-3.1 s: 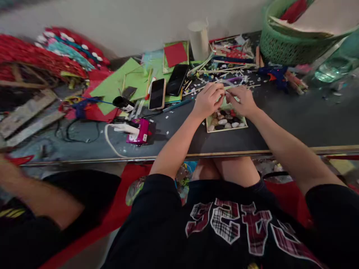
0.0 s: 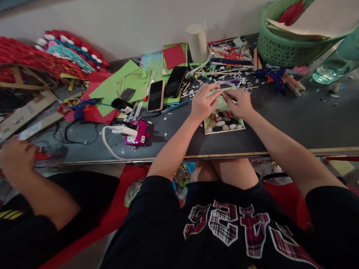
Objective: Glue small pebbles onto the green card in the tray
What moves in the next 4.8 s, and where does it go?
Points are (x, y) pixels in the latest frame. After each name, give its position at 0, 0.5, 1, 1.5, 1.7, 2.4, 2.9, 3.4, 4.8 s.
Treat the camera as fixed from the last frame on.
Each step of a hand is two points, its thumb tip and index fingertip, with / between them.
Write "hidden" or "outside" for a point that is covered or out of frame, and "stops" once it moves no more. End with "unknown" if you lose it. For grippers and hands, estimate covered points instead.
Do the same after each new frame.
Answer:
thin roll of white tape: (228, 95) (227, 97) (227, 96) (227, 97) (229, 98) (230, 96) (228, 97) (229, 88) (230, 89)
left hand: (219, 96)/(221, 91) (221, 97)/(219, 96) (222, 100)/(221, 97) (222, 100)/(221, 100) (223, 101)/(225, 101) (222, 99)/(227, 97) (223, 99)/(225, 97) (221, 102)/(225, 98) (219, 93)/(224, 88)
right hand: (222, 95)/(221, 101) (221, 97)/(221, 103) (224, 98)/(222, 103) (224, 100)/(224, 105) (225, 103)/(228, 106) (227, 100)/(235, 104) (224, 100)/(233, 105) (232, 88)/(234, 97) (224, 88)/(224, 90)

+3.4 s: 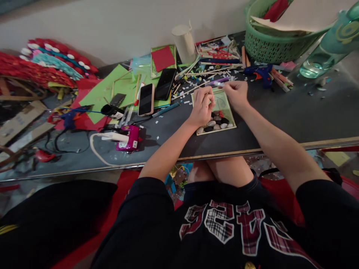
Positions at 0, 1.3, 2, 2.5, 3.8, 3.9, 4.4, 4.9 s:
small pale yellow pebble: hidden hidden hidden hidden (178, 80) (190, 84) hidden hidden
left hand: (211, 102)/(215, 97) (210, 93)/(215, 87) (176, 94)/(176, 97) (178, 93)/(182, 90) (190, 82)/(191, 81) (193, 85)/(192, 82) (212, 109)/(212, 110) (207, 109)/(212, 111)
right hand: (222, 87)/(224, 95) (214, 88)/(215, 89) (225, 81)/(223, 82) (221, 83)/(221, 85) (218, 85)/(219, 87) stops

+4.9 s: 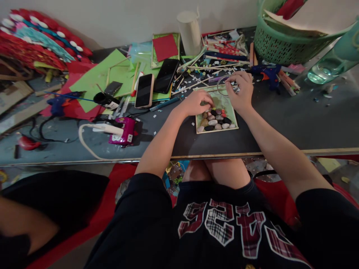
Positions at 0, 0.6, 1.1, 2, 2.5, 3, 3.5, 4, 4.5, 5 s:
left hand: (209, 106)/(213, 110) (209, 87)/(213, 87) (215, 86)/(215, 86) (217, 89)/(214, 88) (219, 92)/(216, 89) (220, 93)/(216, 91) (218, 88)/(214, 92) (218, 88)/(216, 93) (216, 88)/(216, 92) (214, 83)/(215, 89)
right hand: (223, 82)/(224, 84) (217, 90)/(215, 91) (216, 91)/(215, 89) (214, 89)/(215, 88) (216, 90)/(218, 86) (218, 91)/(224, 72) (213, 94)/(215, 89) (214, 94)/(215, 91) (214, 93)/(215, 91) (237, 75)/(234, 69)

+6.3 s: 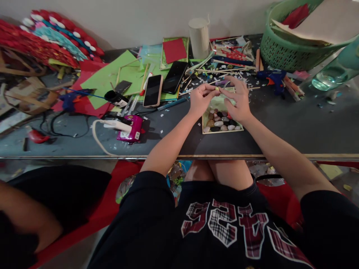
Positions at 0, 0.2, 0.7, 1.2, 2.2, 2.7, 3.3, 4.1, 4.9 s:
small pale yellow pebble: (217, 90) (221, 96) hidden hidden hidden hidden hidden hidden (216, 110)
left hand: (222, 89)/(217, 90) (224, 97)/(219, 96) (218, 108)/(217, 110) (218, 109)/(216, 108) (213, 104)/(221, 109) (212, 100)/(217, 102) (216, 104)/(216, 109) (213, 105)/(218, 110) (204, 90)/(209, 91)
right hand: (219, 98)/(215, 89) (236, 87)/(233, 81) (233, 87)/(231, 83) (228, 90)/(227, 87) (230, 93)/(231, 93) (221, 105)/(222, 106) (221, 108)/(222, 109) (228, 90)/(225, 93) (258, 70)/(249, 73)

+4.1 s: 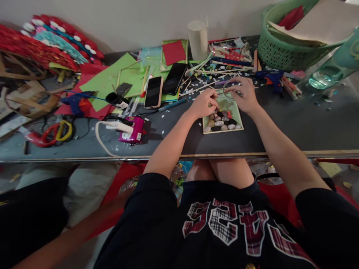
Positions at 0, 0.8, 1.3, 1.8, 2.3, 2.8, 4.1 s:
thin roll of white tape: (232, 90) (234, 88) (234, 88) (229, 88) (226, 86) (232, 82) (234, 82)
left hand: (213, 105)/(218, 110) (204, 90)/(209, 92) (203, 89)/(208, 90) (208, 88)/(210, 86) (219, 95)/(221, 78) (221, 97)/(227, 90) (220, 96)/(221, 92)
right hand: (228, 90)/(224, 93) (257, 70)/(248, 73) (258, 70)/(262, 65) (228, 97)/(228, 98) (226, 96)/(225, 94) (225, 97)/(221, 92) (226, 96)/(221, 92)

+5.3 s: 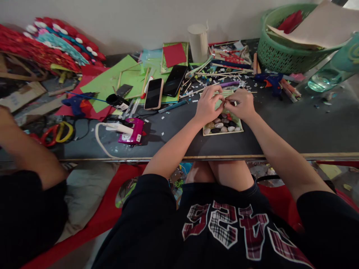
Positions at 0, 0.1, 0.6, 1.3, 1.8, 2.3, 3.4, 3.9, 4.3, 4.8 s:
thin roll of white tape: (231, 99) (230, 98) (228, 92) (225, 95) (225, 96) (226, 95) stops
left hand: (226, 102)/(222, 101) (227, 102)/(222, 100) (227, 105)/(228, 100) (216, 100)/(220, 96) (214, 101)/(221, 96) (219, 96)/(226, 92) (209, 86)/(207, 90) (210, 87)/(207, 91) (210, 86)/(208, 86) (222, 93)/(222, 92)
right hand: (226, 101)/(225, 106) (227, 101)/(225, 106) (232, 92)/(231, 99) (221, 96)/(223, 95) (221, 95)/(225, 96) (226, 92)/(229, 91) (212, 80)/(205, 72) (212, 82)/(203, 72) (215, 75)/(214, 54) (221, 97)/(231, 78)

